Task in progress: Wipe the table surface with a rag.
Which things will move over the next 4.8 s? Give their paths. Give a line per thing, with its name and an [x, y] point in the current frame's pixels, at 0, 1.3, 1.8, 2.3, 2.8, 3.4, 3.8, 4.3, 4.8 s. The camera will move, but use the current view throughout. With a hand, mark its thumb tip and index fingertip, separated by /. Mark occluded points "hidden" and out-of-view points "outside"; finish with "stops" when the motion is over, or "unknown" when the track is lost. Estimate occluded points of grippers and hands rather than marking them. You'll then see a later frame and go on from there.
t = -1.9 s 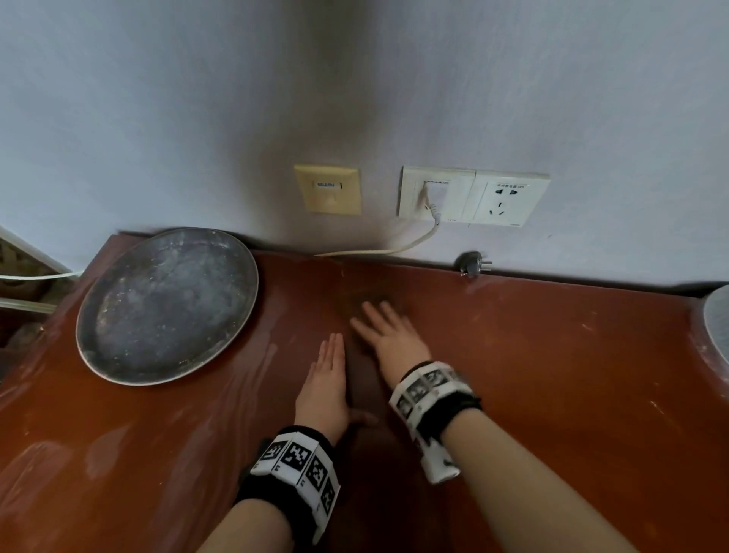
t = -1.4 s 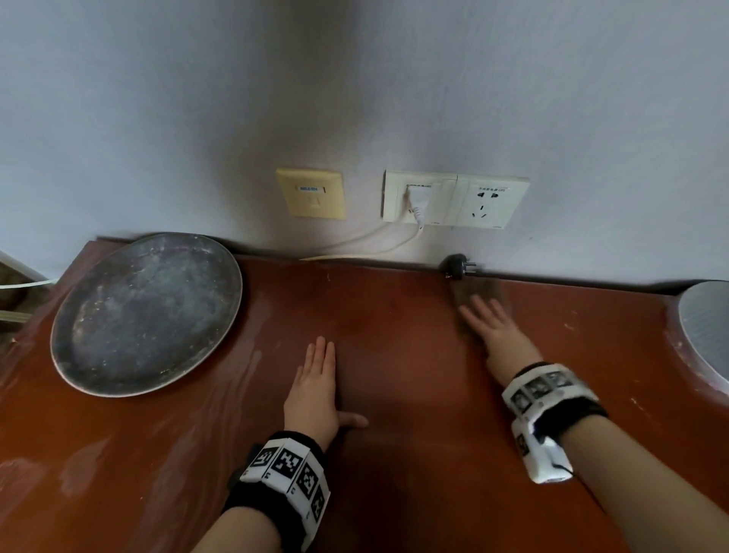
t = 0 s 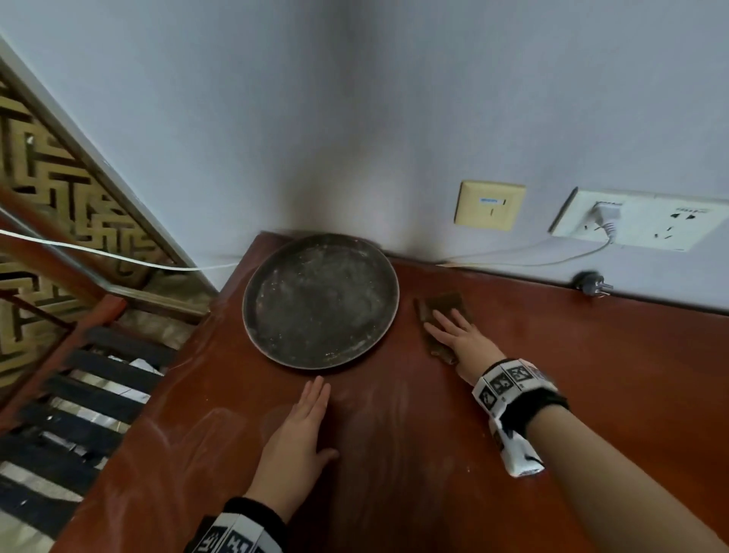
brown rag: [442, 324] [479, 497] outside outside outside [68, 543] [192, 539] [224, 485] [274, 449]
left hand: [340, 440]/[330, 366] outside/[508, 503] outside outside outside outside/[109, 514] outside/[208, 547] [213, 551]/[244, 496] [259, 518]/[293, 466]
right hand: [444, 348]/[422, 315] outside outside outside outside outside/[271, 499] outside/[272, 497] outside/[269, 499] [318, 435]/[320, 378]

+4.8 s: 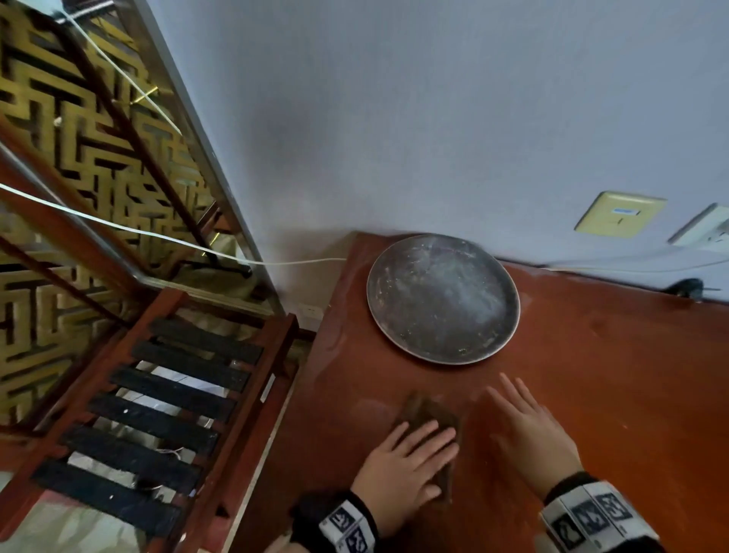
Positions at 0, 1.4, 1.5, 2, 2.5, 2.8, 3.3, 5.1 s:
brown rag: [427, 439] [338, 294] [336, 327] [510, 431] [593, 446] [466, 500] outside [642, 493]
left hand: [431, 502]/[447, 455] [357, 314]/[356, 289] [357, 346]/[356, 326] [524, 492]/[536, 448] [412, 513]/[410, 427] [404, 536]/[402, 455] outside/[431, 511] [505, 473]/[525, 438]
right hand: [487, 424]/[481, 372] [487, 478]/[469, 389] [475, 420]/[474, 369] [514, 456]/[510, 412] [589, 472]/[590, 418] outside/[453, 510] outside/[510, 541] [673, 540]/[630, 470]

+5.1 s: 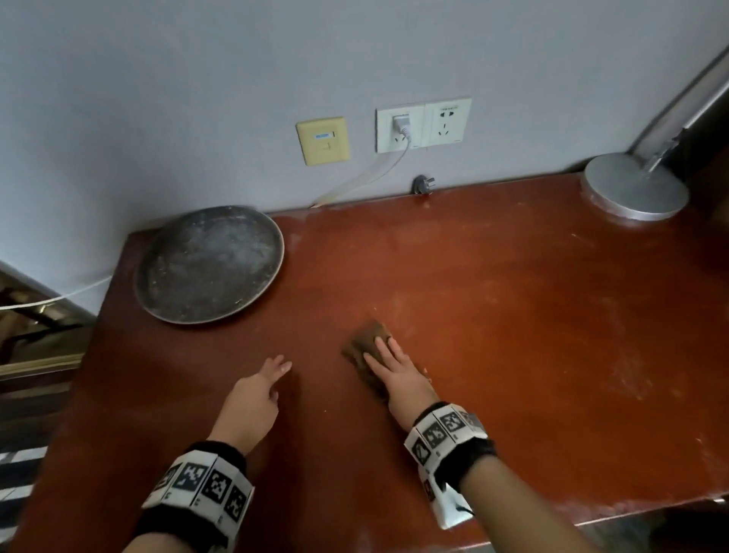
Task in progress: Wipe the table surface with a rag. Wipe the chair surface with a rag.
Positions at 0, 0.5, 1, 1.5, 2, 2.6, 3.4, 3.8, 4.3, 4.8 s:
brown rag: [371, 353] [455, 338] [584, 381] [446, 450] outside outside outside outside outside outside
left hand: [271, 389]/[290, 353] [267, 420]/[275, 377] [337, 408]/[345, 368] [343, 424]/[360, 395] outside outside outside outside outside outside
right hand: [397, 377]/[360, 340] [474, 364]/[448, 323] [610, 428]/[576, 359] [471, 509]/[437, 444] outside outside outside outside outside outside

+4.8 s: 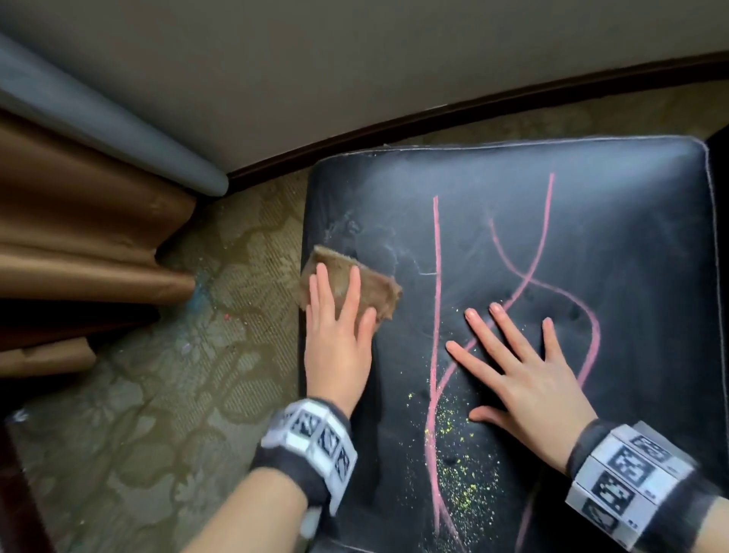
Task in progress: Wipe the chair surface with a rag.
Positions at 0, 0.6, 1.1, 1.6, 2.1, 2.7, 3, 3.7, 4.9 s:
brown rag: [349, 291] [358, 297] [373, 253] [434, 235] [445, 172] [428, 169] [437, 175] [622, 185] [548, 237]
left hand: [372, 312]/[356, 270] [375, 317]/[374, 279] [388, 271]/[398, 234] [428, 242]/[454, 202] [385, 260]/[372, 180] [387, 258]/[375, 181] [389, 254]/[378, 176] stops
right hand: [479, 436]/[456, 347] [513, 364]/[484, 270] [511, 372]/[486, 273] [488, 245]/[484, 225] [421, 199]/[421, 138] [437, 200]/[432, 163] [432, 192]/[427, 146] [609, 201]/[602, 165] [557, 257]/[538, 230]

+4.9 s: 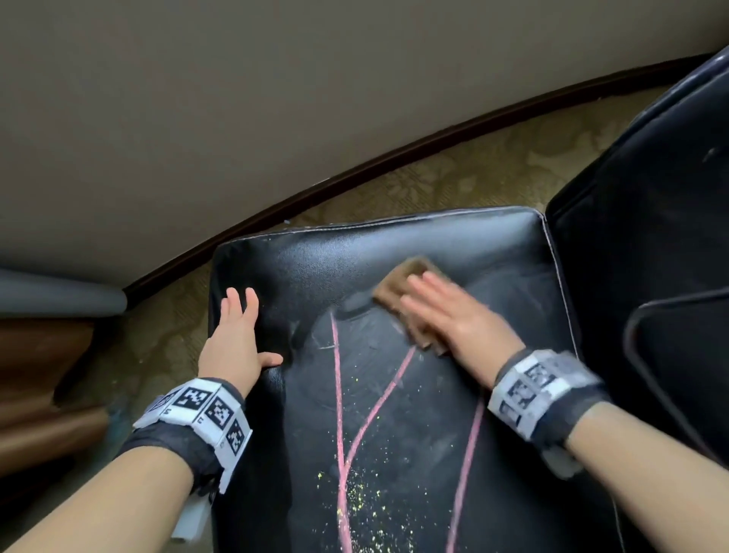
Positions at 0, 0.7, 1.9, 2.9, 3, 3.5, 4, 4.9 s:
brown rag: [416, 301] [283, 396] [299, 435] [476, 374] [476, 404] [558, 358] [532, 333] [378, 450]
left hand: [281, 350]/[250, 283] [271, 474]/[232, 363] [253, 528]/[236, 424] [254, 522]/[238, 418] [257, 523]/[240, 418] [340, 464]/[320, 366] [338, 454]/[322, 365] outside/[222, 493]
right hand: [425, 319]/[408, 295] [288, 429]/[269, 407] [294, 467]/[293, 436] [475, 413]/[464, 364] [477, 453]/[468, 393] [540, 367]/[566, 330] [507, 343]/[524, 300] [375, 492]/[356, 440]

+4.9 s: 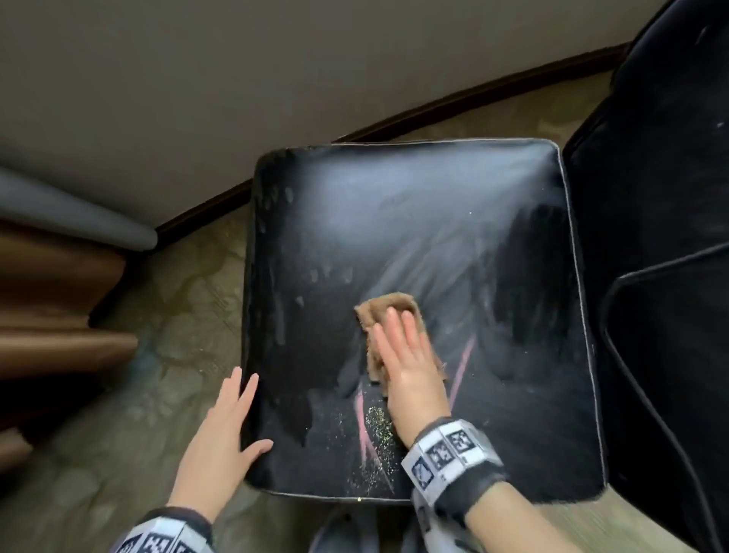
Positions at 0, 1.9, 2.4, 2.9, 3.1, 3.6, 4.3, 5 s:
brown rag: [392, 336] hidden [401, 272] [405, 344] [382, 493] [557, 375] [438, 406] [466, 258]
left hand: [277, 435]/[257, 364] [303, 427]/[289, 363] [292, 386]/[295, 329] [294, 386]/[295, 330] [295, 386]/[297, 329] [368, 401]/[352, 328] [369, 400]/[355, 329] [380, 366]/[365, 283]

